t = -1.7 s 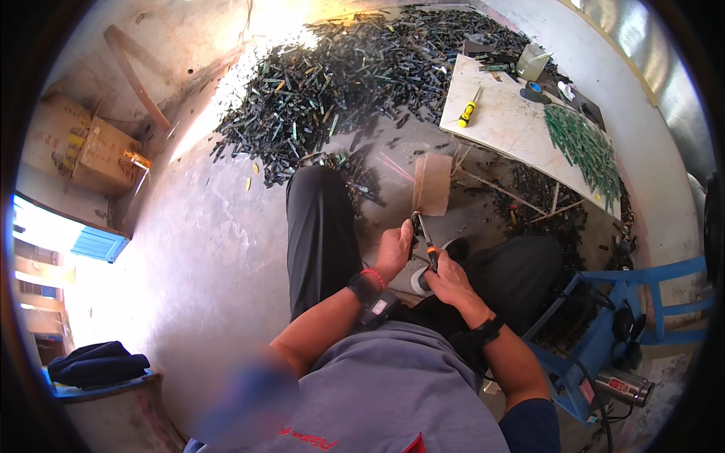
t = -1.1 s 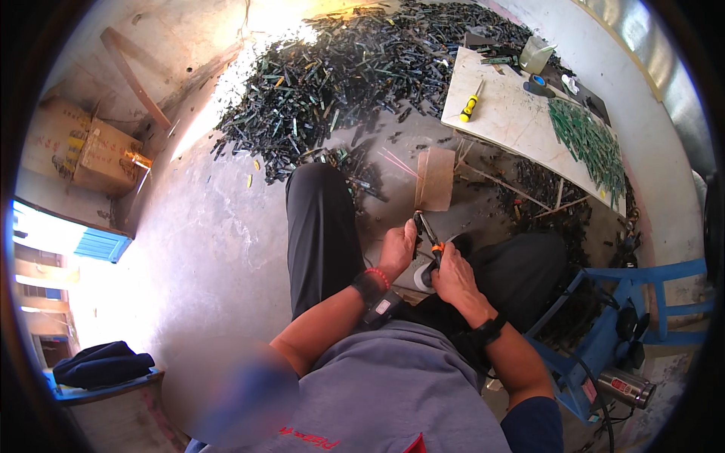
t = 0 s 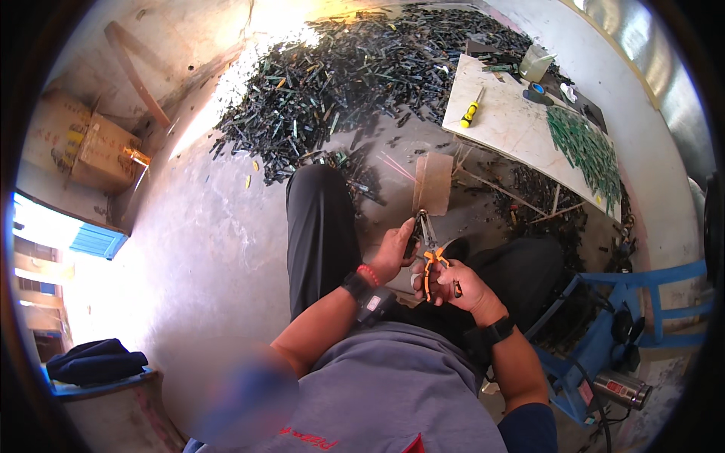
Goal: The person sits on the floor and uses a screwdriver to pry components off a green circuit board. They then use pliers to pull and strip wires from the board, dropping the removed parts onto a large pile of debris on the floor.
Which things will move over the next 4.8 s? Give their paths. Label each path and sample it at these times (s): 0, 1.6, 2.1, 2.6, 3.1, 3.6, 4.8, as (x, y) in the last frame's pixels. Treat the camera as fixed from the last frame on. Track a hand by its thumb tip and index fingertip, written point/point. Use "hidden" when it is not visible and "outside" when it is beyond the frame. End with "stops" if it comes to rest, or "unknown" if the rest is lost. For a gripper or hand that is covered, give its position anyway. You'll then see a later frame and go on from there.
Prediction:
right hand: (443, 279)/(419, 269) (443, 257)/(416, 258) (442, 256)/(418, 259) (437, 268)/(421, 271) (436, 277)/(423, 271) (432, 276)/(433, 269) (434, 275)/(443, 268)

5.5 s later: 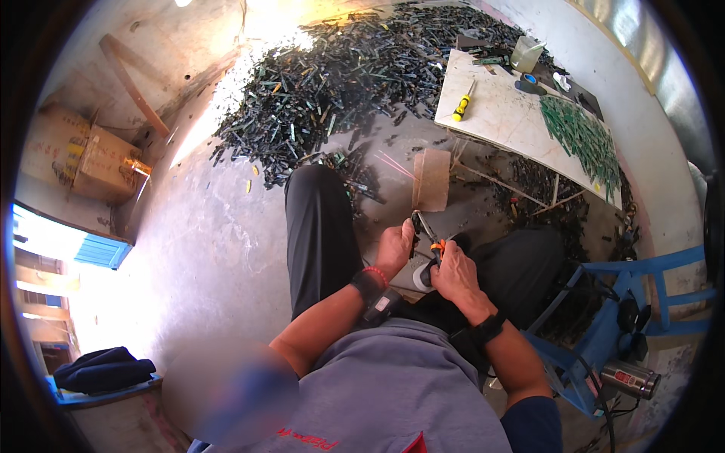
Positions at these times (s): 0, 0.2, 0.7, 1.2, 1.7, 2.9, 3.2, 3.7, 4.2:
orange and black long-nose pliers: (434, 242) (437, 237) (460, 211) (459, 208) (440, 243) (431, 245) (429, 244) (436, 236) (437, 246)
narrow dark circuit board piece: (415, 230) (412, 230) (427, 243) (425, 244) (415, 230) (416, 229) (415, 228) stops
left hand: (410, 218)/(409, 245) (411, 218)/(409, 244) (426, 241)/(432, 247) (426, 227)/(434, 247) (414, 216)/(417, 242) (416, 218)/(409, 245) (414, 216)/(411, 244) (407, 215)/(414, 243) (406, 211)/(412, 240)
right hand: (437, 266)/(448, 253) (446, 257)/(453, 243) (447, 223)/(446, 222) (445, 224)/(446, 219) (441, 264)/(446, 251) (432, 271)/(442, 260) (429, 269)/(437, 257) (444, 254)/(450, 241) (441, 273)/(424, 267)

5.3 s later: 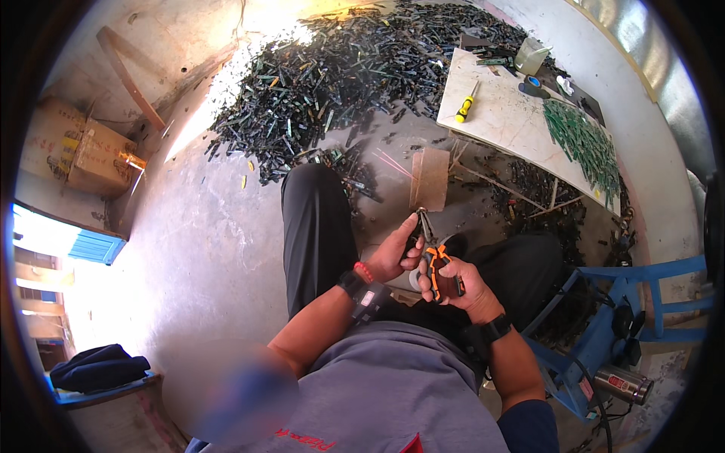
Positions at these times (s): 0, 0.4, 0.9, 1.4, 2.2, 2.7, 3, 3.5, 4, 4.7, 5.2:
narrow dark circuit board piece: (415, 233) (416, 234) (415, 235) (417, 234) (412, 235) (415, 236) (425, 255) (416, 238) (417, 239) stops
left hand: (412, 215)/(418, 246) (414, 217)/(419, 248) (413, 218)/(418, 248) (414, 217)/(421, 247) (412, 218)/(413, 249) (413, 220)/(412, 251) (426, 234)/(421, 263) (416, 224)/(415, 252) (416, 222)/(415, 253) (416, 223)/(416, 257) (416, 226)/(416, 259)
right hand: (446, 270)/(424, 268) (449, 266)/(428, 268) (449, 270)/(428, 272) (452, 262)/(430, 263) (437, 280)/(429, 280) (442, 278)/(427, 278) (453, 271)/(434, 270) (450, 281)/(430, 279) stops

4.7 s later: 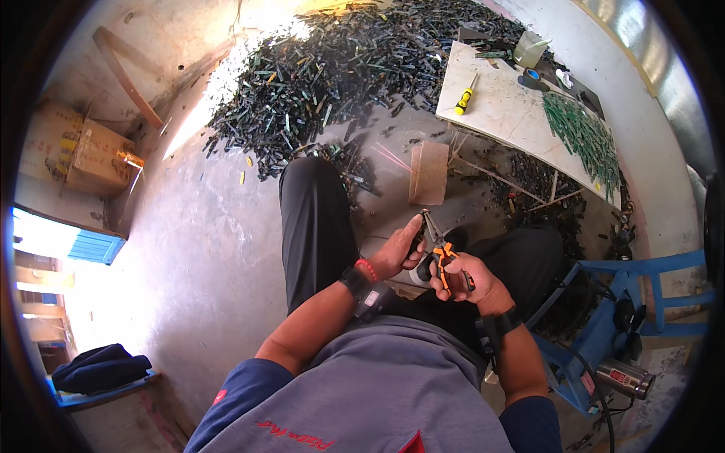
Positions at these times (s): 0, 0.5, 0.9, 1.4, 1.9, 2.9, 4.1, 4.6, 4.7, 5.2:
right hand: (452, 267)/(435, 273) (447, 269)/(435, 274) (437, 272)/(437, 281) (442, 272)/(427, 275) (444, 270)/(428, 272) (440, 270)/(431, 274) (443, 275)/(428, 278) (443, 272)/(427, 274) (442, 269)/(426, 272) (444, 260)/(434, 267)

